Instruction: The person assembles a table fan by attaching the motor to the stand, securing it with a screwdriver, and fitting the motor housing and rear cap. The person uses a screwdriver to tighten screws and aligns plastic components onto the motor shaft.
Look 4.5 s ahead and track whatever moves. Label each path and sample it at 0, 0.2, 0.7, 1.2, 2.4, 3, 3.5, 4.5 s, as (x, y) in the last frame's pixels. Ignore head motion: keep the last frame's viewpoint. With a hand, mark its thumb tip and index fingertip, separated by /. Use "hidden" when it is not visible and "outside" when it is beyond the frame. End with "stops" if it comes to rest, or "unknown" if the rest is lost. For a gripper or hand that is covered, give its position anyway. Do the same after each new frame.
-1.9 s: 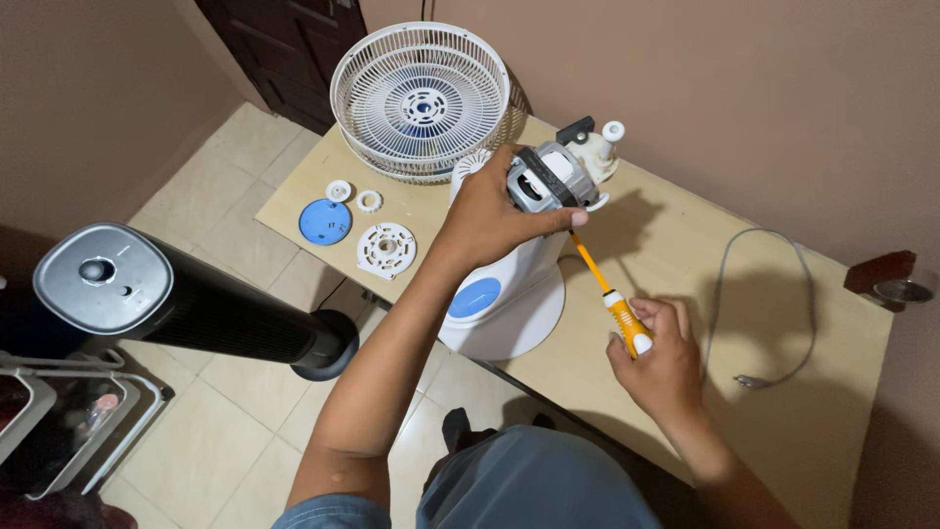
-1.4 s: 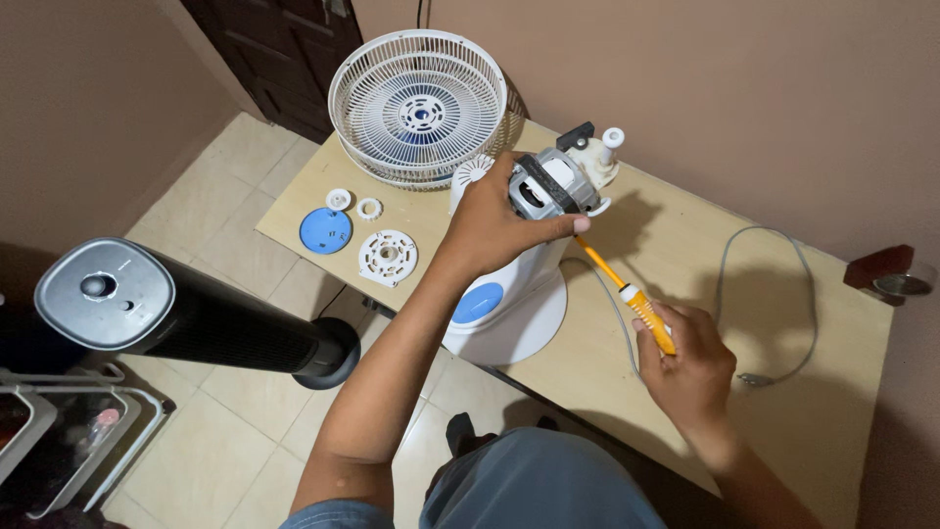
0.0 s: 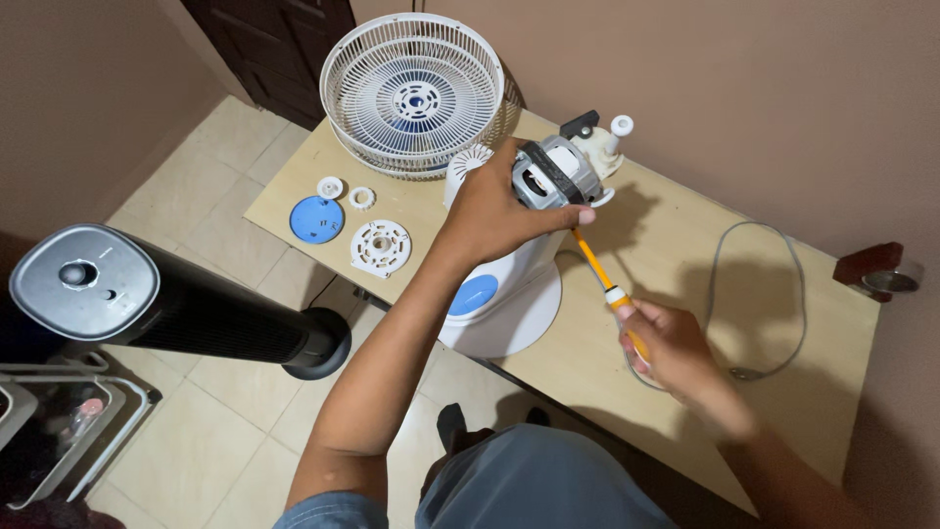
left hand: (588, 223)/(537, 171) (583, 225)/(537, 171) (582, 214)/(532, 150) (581, 209)/(544, 140) (583, 215)/(534, 160) (581, 218)/(527, 165) (582, 219)/(529, 167) (589, 219)/(535, 169)
right hand: (623, 308)/(611, 324) (633, 306)/(600, 317) (628, 316)/(646, 294) (613, 312)/(627, 304) (611, 322)/(621, 315) (614, 307)/(637, 319) (625, 298)/(623, 333) (615, 304)/(640, 328)

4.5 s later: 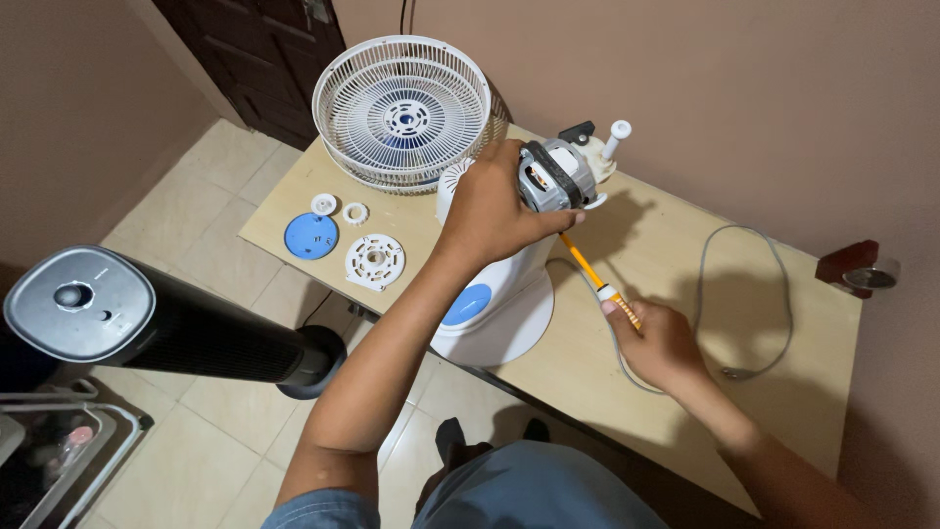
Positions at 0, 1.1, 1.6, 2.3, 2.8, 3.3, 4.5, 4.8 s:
orange and white screwdriver: (607, 294) (631, 307) (642, 310) (630, 328) (625, 347) (636, 370) (641, 318) (633, 311)
white fan stand with motor: hidden (529, 261) (528, 255) (528, 254) (523, 255) (530, 251) (550, 225) (544, 228)
left hand: (575, 221)/(522, 176) (487, 143)/(511, 165) (552, 246)/(545, 217) (554, 242)/(549, 222) (555, 251)/(551, 224) (573, 228)/(575, 220) (588, 200)/(578, 179) (566, 221)/(559, 198)
right hand: (605, 305)/(630, 328) (639, 321)/(629, 341) (646, 321)/(628, 339) (634, 340)/(616, 355) (627, 359)/(610, 371) (634, 380)/(616, 390) (629, 334)/(636, 343) (624, 325)/(640, 327)

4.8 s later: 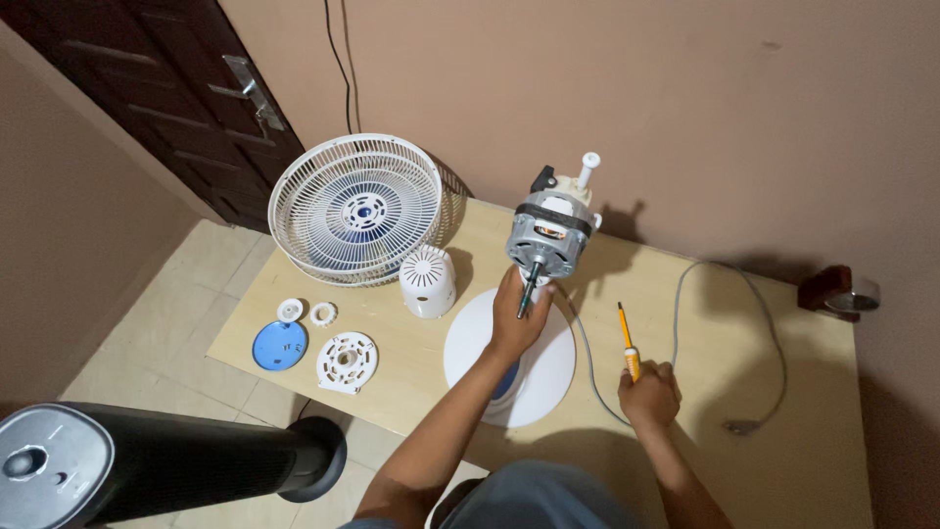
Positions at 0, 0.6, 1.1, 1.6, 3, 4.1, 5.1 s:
white vented motor housing: (427, 281) (427, 281) (407, 279) (405, 274) (500, 424) (527, 423) (562, 433)
left hand: (549, 287)/(539, 265) (454, 346)/(426, 315) (423, 322)/(376, 280) (430, 296)/(373, 267) (498, 448)/(463, 393) (523, 474)/(491, 397) outside/(479, 393)
right hand: (625, 371)/(641, 370) (617, 372)/(656, 359) (559, 411)/(602, 396) (515, 476)/(550, 461) (551, 448)/(542, 418) outside/(621, 457) (600, 468)/(615, 423)

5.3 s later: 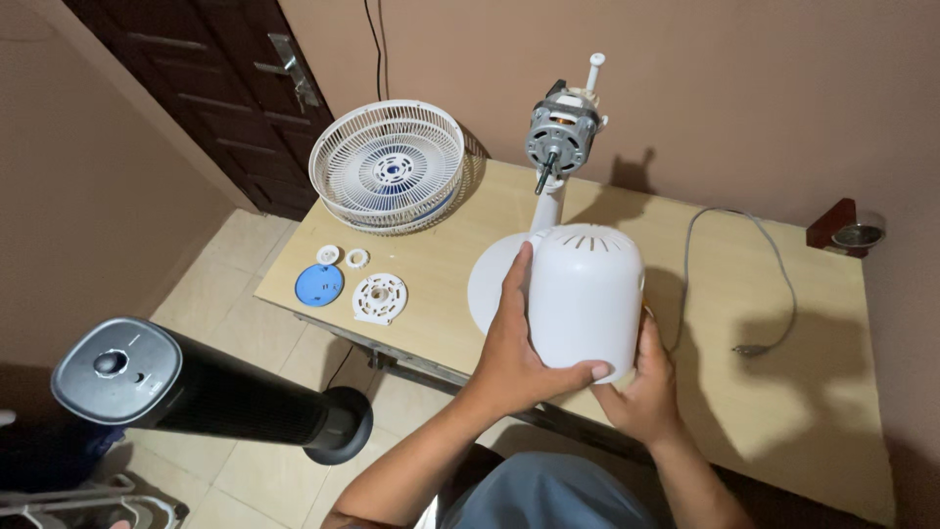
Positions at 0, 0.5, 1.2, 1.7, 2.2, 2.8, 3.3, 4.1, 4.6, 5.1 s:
white vented motor housing: (585, 301) (603, 134) (607, 16) (597, 49) (583, 77) (584, 88) (578, 89) stops
left hand: (602, 374)/(523, 244) (575, 210)/(558, 74) (571, 66)/outside (568, 64)/(582, 14) (559, 79)/(573, 74) (557, 89)/(574, 102) (554, 91)/(565, 98) (557, 91)/(572, 106) (548, 97)/(570, 115) (550, 98)/(569, 116)
right hand: (589, 365)/(628, 298) (639, 221)/(669, 132) (612, 73)/(664, 11) (601, 92)/(651, 56) (588, 99)/(628, 91) (585, 111)/(626, 106) (582, 107)/(603, 109) (598, 94)/(596, 110) (590, 92)/(601, 98) (592, 89)/(585, 96)

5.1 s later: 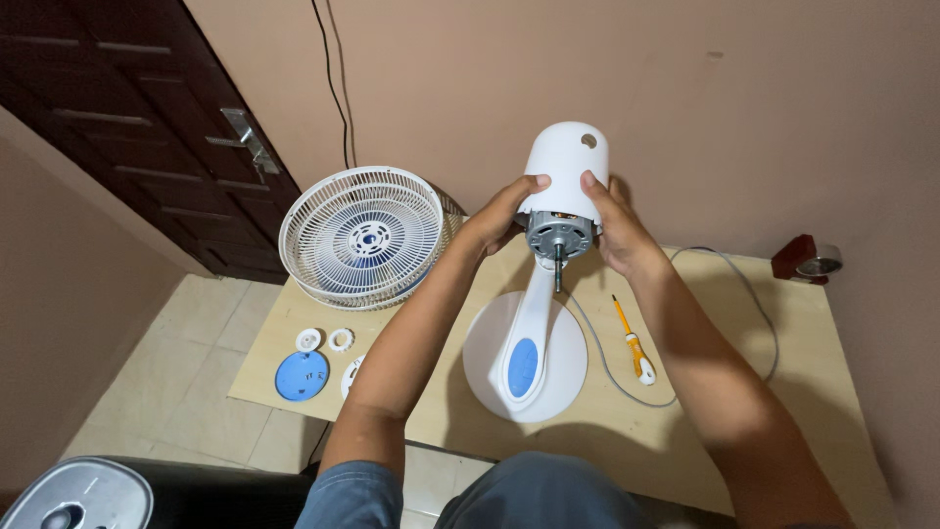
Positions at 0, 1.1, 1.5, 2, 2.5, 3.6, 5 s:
white vented motor housing: (566, 170) (565, 172) (572, 172) (572, 174) (577, 172) (589, 178) (583, 179)
left hand: (541, 180)/(556, 188) (543, 180)/(558, 189) (545, 173)/(566, 184) (543, 178)/(561, 187) (551, 176)/(566, 179) (609, 237)/(575, 128) (617, 232)/(571, 130)
right hand: (587, 174)/(574, 172) (593, 175)/(585, 170) (592, 179)/(598, 174) (595, 179)/(597, 173) (631, 166)/(579, 171) (629, 167)/(582, 157) (626, 160)/(572, 151)

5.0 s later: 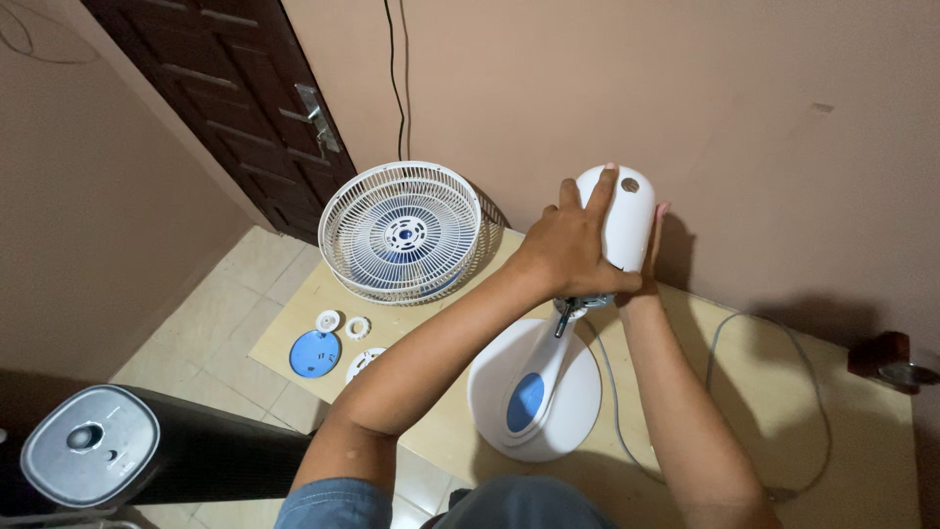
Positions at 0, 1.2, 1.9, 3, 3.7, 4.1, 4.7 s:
white vented motor housing: (617, 217) (624, 212) (633, 217) (614, 226) (602, 225) (596, 223) (595, 223)
left hand: (635, 286)/(609, 165) (633, 281)/(621, 157) (631, 284)/(638, 161) (642, 269)/(599, 188) (582, 234)/(567, 190) (552, 310)/(567, 221) (560, 308)/(572, 210)
right hand: (671, 204)/(616, 181) (680, 210)/(625, 177) (688, 226)/(621, 184) (668, 222)/(605, 197) (657, 261)/(653, 200) (614, 283)/(648, 204) (624, 276)/(640, 212)

